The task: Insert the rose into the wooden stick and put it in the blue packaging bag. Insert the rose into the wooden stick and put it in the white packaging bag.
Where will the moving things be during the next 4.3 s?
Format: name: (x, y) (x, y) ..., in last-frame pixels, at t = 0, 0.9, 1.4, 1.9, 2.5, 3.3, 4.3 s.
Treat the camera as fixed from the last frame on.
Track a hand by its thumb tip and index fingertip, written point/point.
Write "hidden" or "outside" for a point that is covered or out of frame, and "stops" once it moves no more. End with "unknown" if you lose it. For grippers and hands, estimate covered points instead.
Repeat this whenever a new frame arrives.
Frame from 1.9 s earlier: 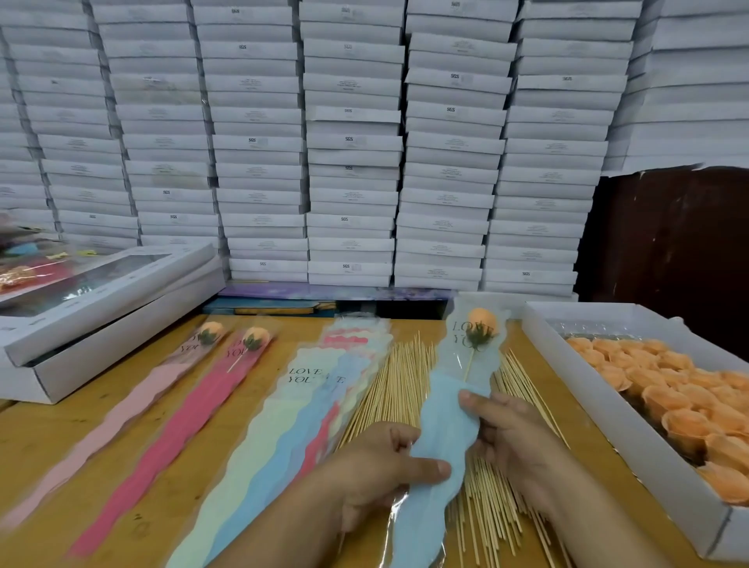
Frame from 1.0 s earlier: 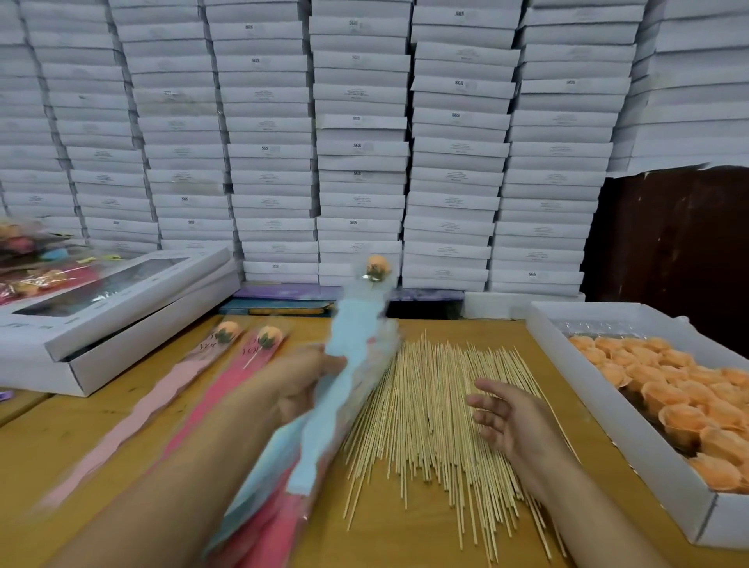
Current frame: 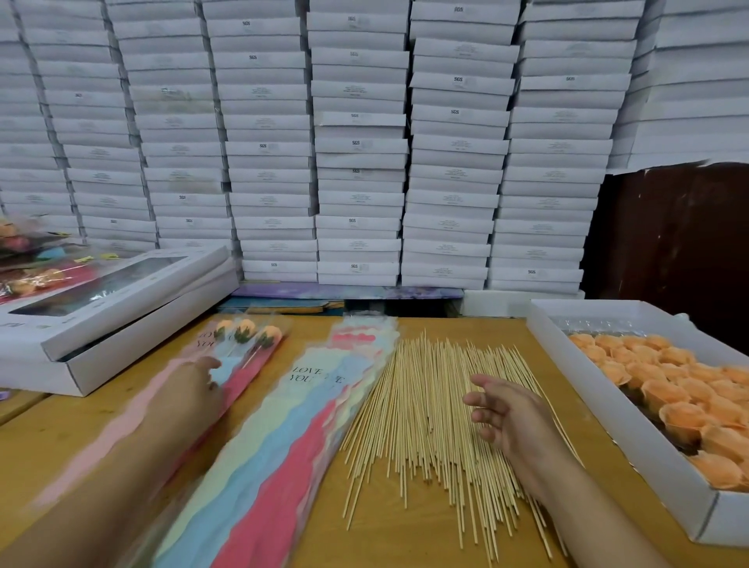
blue packaging bag with a rose inside: (214, 372) (191, 404) stops
white LOVE YOU packaging bag: (258, 438) (262, 435) (347, 438) (448, 488) (447, 489) (438, 497) (431, 500)
orange rose head: hidden hidden hidden hidden hidden (681, 419) (675, 392)
left hand: (214, 386)/(219, 365) (258, 411)/(263, 409) (358, 363)/(354, 348) (437, 416)/(427, 417) (429, 405)/(434, 406) (426, 412)/(435, 419) (425, 418)/(429, 408)
right hand: (481, 389)/(467, 378) (481, 391)/(467, 377) (460, 386)/(441, 386) (453, 398)/(441, 389) (450, 407)/(442, 398) (678, 418)/(681, 413) (688, 388)/(675, 349)

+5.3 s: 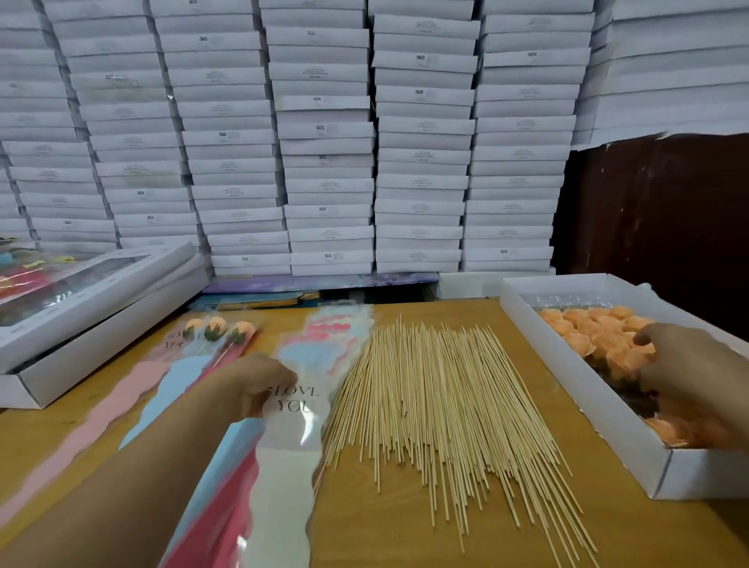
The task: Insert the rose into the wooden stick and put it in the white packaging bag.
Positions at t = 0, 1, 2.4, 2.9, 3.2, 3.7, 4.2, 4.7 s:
white LOVE YOU packaging bag: (287, 468) (263, 417) stops
orange rose head: (641, 369) (475, 373) (376, 357) (368, 356) (355, 350) (339, 343) stops
thin wooden stick: hidden hidden hidden (477, 348) (458, 379) (458, 384) stops
left hand: (290, 388)/(290, 386) (479, 421)/(468, 371) (392, 370)/(394, 367) (383, 366)/(388, 364) (370, 358)/(379, 355) (354, 347)/(363, 344) stops
right hand: (642, 374)/(637, 339) (455, 378)/(452, 325) (466, 408)/(492, 413) (483, 362)/(468, 353) (456, 381)/(451, 384) (461, 390)/(457, 395) stops

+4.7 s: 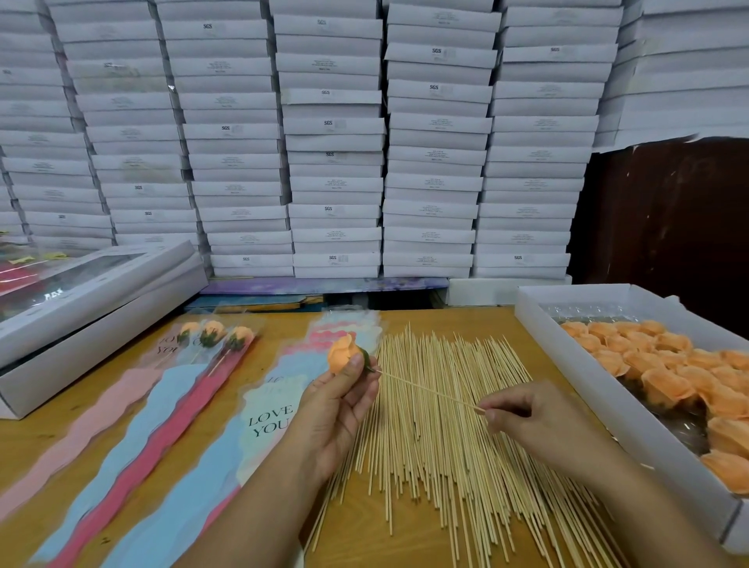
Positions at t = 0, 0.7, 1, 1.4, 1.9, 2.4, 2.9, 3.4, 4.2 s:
white LOVE YOU packaging bag: (258, 457) (258, 457) (258, 457) (258, 457) (258, 457) (258, 457) (258, 457) (273, 502) (254, 497)
orange rose head: (346, 356) (346, 356) (348, 357) (345, 358) (343, 359) (346, 354) (377, 302) (380, 295) (378, 295)
thin wooden stick: (480, 409) (479, 410) (478, 412) (476, 413) (477, 409) (478, 405) (493, 382) stops
left hand: (366, 360)/(375, 360) (364, 360)/(372, 360) (367, 362)/(376, 363) (364, 364)/(372, 362) (361, 362)/(369, 360) (363, 357)/(374, 355) (290, 312)/(298, 307) (277, 405)/(239, 402) (228, 390)/(239, 396)
right hand: (480, 412)/(477, 424) (481, 412)/(476, 420) (477, 415)/(469, 418) (467, 416)/(472, 427) (466, 413)/(472, 417) (475, 404)/(474, 422) (494, 380)/(491, 396) (494, 378)/(492, 393) (496, 379)/(495, 398)

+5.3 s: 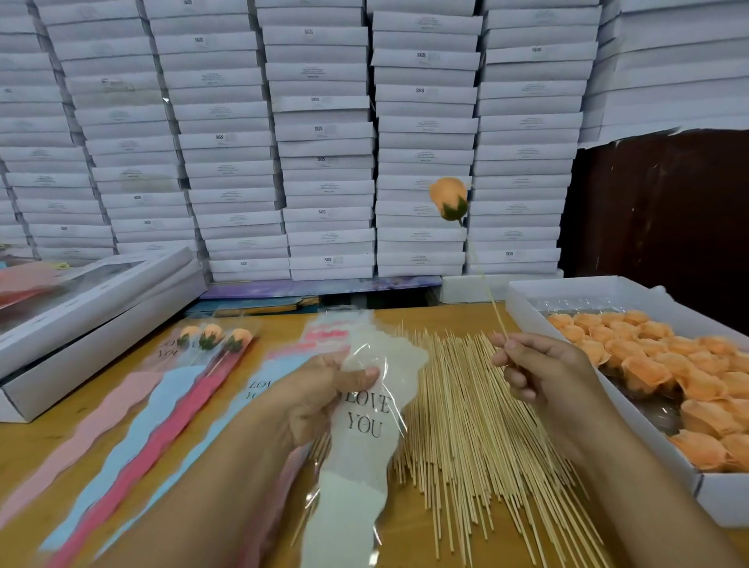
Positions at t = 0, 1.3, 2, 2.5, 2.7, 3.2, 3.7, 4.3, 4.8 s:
white LOVE YOU packaging bag: (355, 468) (394, 497) (396, 510) (395, 514) (393, 513) (398, 518) (406, 523) (397, 518) (398, 522)
orange rose head: (449, 197) (451, 196) (486, 86) (451, 170) (455, 181) (466, 231) (477, 228) (434, 310) (428, 328)
thin wooden stick: (502, 328) (487, 332) (475, 253) (444, 325) (440, 335) (442, 359) (453, 363) (425, 445) (424, 469)
left hand: (382, 381)/(383, 377) (419, 404)/(407, 380) (430, 415)/(419, 392) (414, 382)/(418, 407) (421, 388)/(422, 406) (438, 423)/(430, 404) (448, 438)/(438, 408) (436, 418)/(430, 402) (438, 421)/(436, 405)
right hand: (502, 346)/(490, 341) (487, 349)/(468, 337) (467, 260)/(456, 248) (436, 311)/(427, 304) (433, 319)/(427, 312) (433, 331)/(437, 313) (469, 289)/(457, 267) (445, 353)/(422, 343) (452, 357)/(425, 356)

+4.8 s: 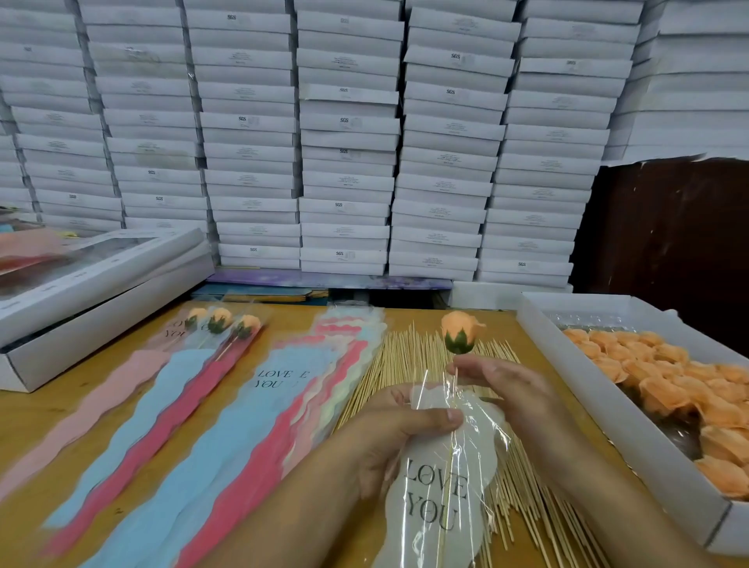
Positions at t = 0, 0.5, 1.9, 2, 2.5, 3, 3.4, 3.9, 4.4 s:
white LOVE YOU packaging bag: (429, 527) (429, 530) (404, 514) (406, 511) (397, 511) (417, 499) (442, 460) (460, 441) (461, 431)
orange rose head: (460, 331) (478, 352) (447, 424) (447, 422) (429, 449) (417, 411) (480, 357) (483, 332) (494, 319)
thin wooden stick: (448, 474) (449, 494) (416, 526) (416, 523) (419, 518) (422, 513) hidden hidden hidden
left hand: (464, 426)/(456, 410) (469, 448)/(457, 419) (449, 402)/(443, 392) (448, 399)/(451, 400) (442, 392)/(450, 399) (410, 366)/(409, 364) (469, 437)/(469, 434) (470, 444)/(469, 443) (472, 459)/(469, 446)
right hand: (485, 363)/(453, 359) (506, 309)/(497, 296) (456, 384)/(436, 365) (454, 390)/(436, 365) (444, 404)/(424, 373) (415, 433)/(423, 398) (475, 371)/(466, 366) (473, 381)/(467, 379) (471, 384)/(464, 377)

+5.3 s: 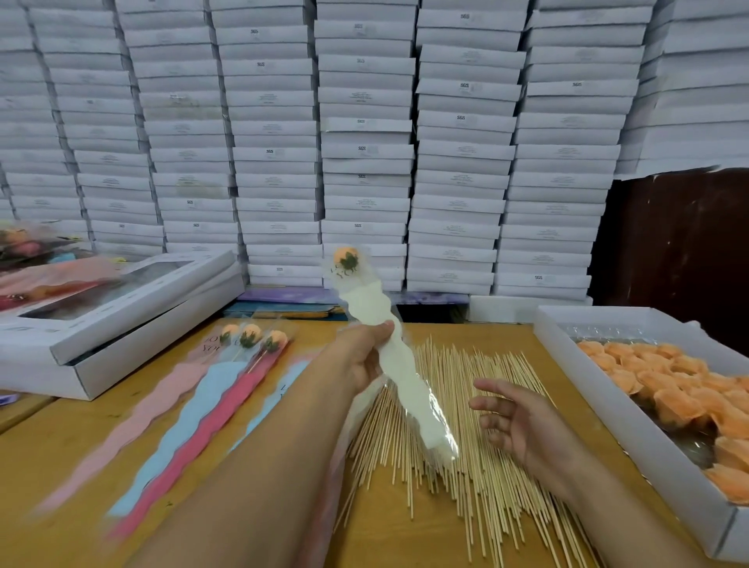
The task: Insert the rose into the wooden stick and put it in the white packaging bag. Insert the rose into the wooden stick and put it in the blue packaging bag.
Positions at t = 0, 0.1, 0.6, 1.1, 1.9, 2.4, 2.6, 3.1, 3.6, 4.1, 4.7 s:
white LOVE YOU packaging bag: (389, 345) (381, 339) (237, 375) (204, 381) (192, 405) stops
orange rose head: (346, 259) (339, 254) (278, 299) (252, 325) stops
stack of colored packaging bags: (287, 386) (287, 386) (287, 386) (287, 386) (304, 439) (302, 435) (302, 435) (307, 437) (299, 435) stops
orange rose head: hidden hidden hidden hidden hidden (679, 409) (679, 409) (679, 409) (670, 406) (645, 360) (453, 415)
left hand: (394, 330)/(394, 329) (385, 324)/(387, 326) (249, 376)/(240, 368) (213, 390)/(205, 364) (324, 442)/(313, 400) (331, 412)/(314, 385) (333, 406)/(315, 380) (348, 395)/(335, 378) (362, 408)/(355, 386) (390, 408)/(386, 374) (466, 427)/(450, 407)
right hand: (492, 383)/(469, 382) (492, 382)/(469, 381) (490, 383)/(471, 382) (492, 387)/(469, 383) (491, 384)/(472, 380) (490, 384)/(471, 380) (492, 384)/(471, 380) (505, 361)/(493, 344) (669, 398)/(672, 398) (646, 358)/(652, 364) (489, 371)/(493, 398)

